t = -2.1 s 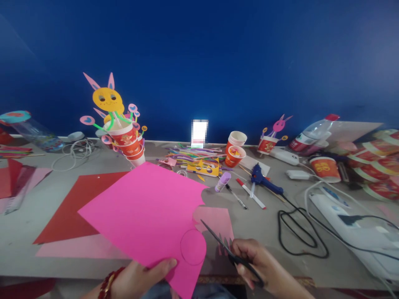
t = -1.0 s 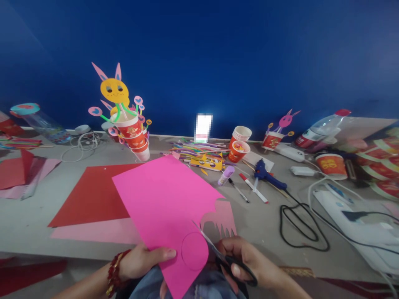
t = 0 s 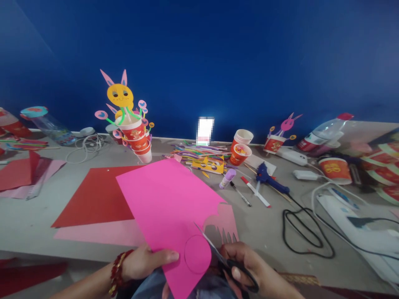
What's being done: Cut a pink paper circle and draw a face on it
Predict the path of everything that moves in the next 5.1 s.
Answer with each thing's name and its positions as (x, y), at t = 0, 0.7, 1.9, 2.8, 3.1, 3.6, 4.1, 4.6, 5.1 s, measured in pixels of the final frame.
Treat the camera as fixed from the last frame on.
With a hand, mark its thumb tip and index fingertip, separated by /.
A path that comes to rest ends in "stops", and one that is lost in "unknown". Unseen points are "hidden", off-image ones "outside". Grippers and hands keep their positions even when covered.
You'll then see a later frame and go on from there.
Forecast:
bright pink paper sheet: (172, 216) (174, 215) (176, 218) (177, 220) (178, 221) (180, 219) (184, 216) (176, 204) (170, 208)
black-handled scissors: (224, 262) (225, 261) (226, 261) (228, 262) (228, 262) (229, 262) (229, 263) (217, 258) (208, 260)
left hand: (182, 249)/(175, 298) (183, 248)/(171, 293) (180, 251)/(174, 297) (178, 255)/(169, 291) (176, 256)/(170, 286) (178, 254)/(164, 284) (177, 253)/(168, 279) (169, 260)/(181, 250) (176, 257)/(184, 266)
right hand: (233, 271)/(230, 275) (232, 271)/(234, 273) (234, 276)/(238, 266) (231, 281)/(239, 266) (231, 283)/(239, 265) (233, 282)/(240, 266) (233, 285)/(242, 266) (220, 287)/(228, 264) (209, 295)/(219, 268)

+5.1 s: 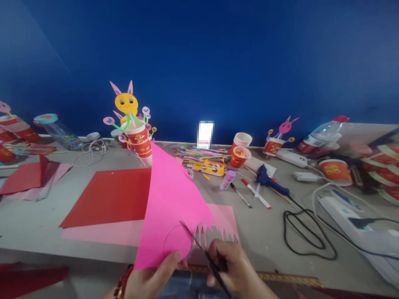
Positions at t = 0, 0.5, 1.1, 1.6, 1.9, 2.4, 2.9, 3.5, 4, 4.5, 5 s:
bright pink paper sheet: (171, 208) (182, 203) (192, 198) (192, 197) (193, 196) (190, 197) (190, 197) (191, 199) (187, 198) (186, 195) (185, 195)
black-handled scissors: (208, 257) (210, 256) (201, 246) (201, 244) (201, 242) (199, 242) (198, 243) (203, 246) (197, 240) stops
right hand: (209, 289)/(220, 266) (201, 282)/(220, 266) (204, 251)/(201, 262) (203, 251)/(206, 259) (204, 249)/(207, 258) (201, 248)/(207, 258) (200, 248)/(204, 260) (203, 247)/(209, 266) (199, 241)/(199, 256) (201, 245)/(196, 255) (202, 244)/(196, 256)

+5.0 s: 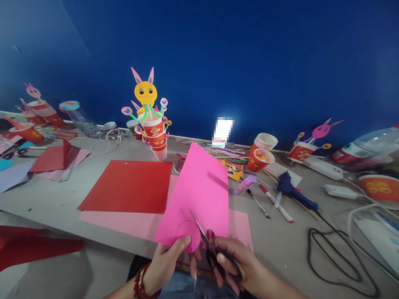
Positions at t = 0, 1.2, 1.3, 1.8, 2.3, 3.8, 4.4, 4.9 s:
bright pink paper sheet: (199, 196) (199, 195) (199, 195) (199, 195) (199, 195) (193, 191) stops
black-handled scissors: (210, 247) (213, 246) (213, 246) (213, 245) (213, 244) (202, 240) (195, 238) (196, 237)
left hand: (191, 235)/(200, 255) (189, 234)/(199, 256) (189, 234)/(199, 256) (188, 234)/(197, 258) (188, 233)/(197, 259) (180, 221)/(189, 235) (175, 219)/(181, 245) (176, 219)/(181, 245)
right hand: (217, 255)/(208, 264) (217, 255)/(221, 265) (217, 255)/(224, 264) (217, 255)/(227, 261) (216, 253)/(226, 259) (204, 249)/(207, 255) (197, 245)/(202, 253) (199, 244)/(202, 250)

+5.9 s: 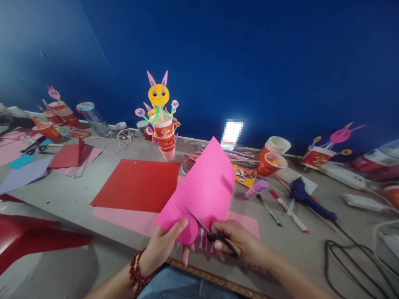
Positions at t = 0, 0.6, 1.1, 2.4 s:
left hand: (190, 216)/(194, 245) (192, 215)/(196, 243) (192, 214)/(195, 241) (189, 214)/(192, 237)
right hand: (212, 243)/(220, 247) (214, 242)/(221, 244) (214, 241)/(223, 239) (211, 239)/(222, 235)

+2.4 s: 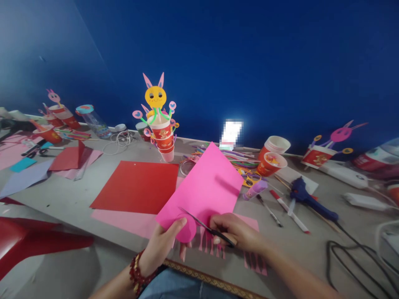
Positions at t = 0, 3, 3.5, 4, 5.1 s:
bright pink paper sheet: (205, 192) hidden (199, 217) (195, 217) (214, 207)
black-handled scissors: (210, 230) (268, 262) (268, 262) (266, 258) (305, 276)
purple glue bottle: (256, 189) (256, 189) (267, 178) stops
right hand: (209, 242)/(221, 236) (259, 206)/(264, 195) (262, 180)/(267, 182) (268, 245)/(272, 249) (276, 279)/(271, 278)

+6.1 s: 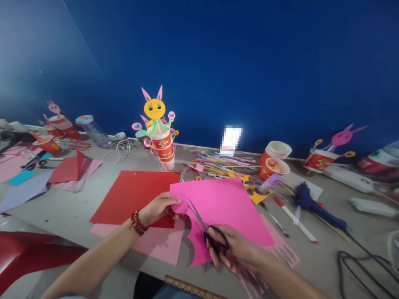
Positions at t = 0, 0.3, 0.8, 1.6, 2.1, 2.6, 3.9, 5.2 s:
black-handled scissors: (206, 230) (205, 228) (204, 222) (204, 229) (207, 229) (209, 231) (210, 231) (214, 232)
left hand: (182, 201)/(182, 205) (184, 203)/(185, 207) (188, 208)/(188, 217) (186, 210)/(187, 226) (187, 211)/(188, 228) (188, 211)/(188, 229) (188, 211)/(188, 232) (188, 213)/(188, 232)
right hand: (206, 226)/(208, 246) (206, 223)/(206, 242) (205, 223)/(207, 236) (208, 237)/(210, 244) (212, 239)/(215, 244) (213, 242)/(217, 244) (215, 242)/(224, 239) (217, 240)/(227, 235)

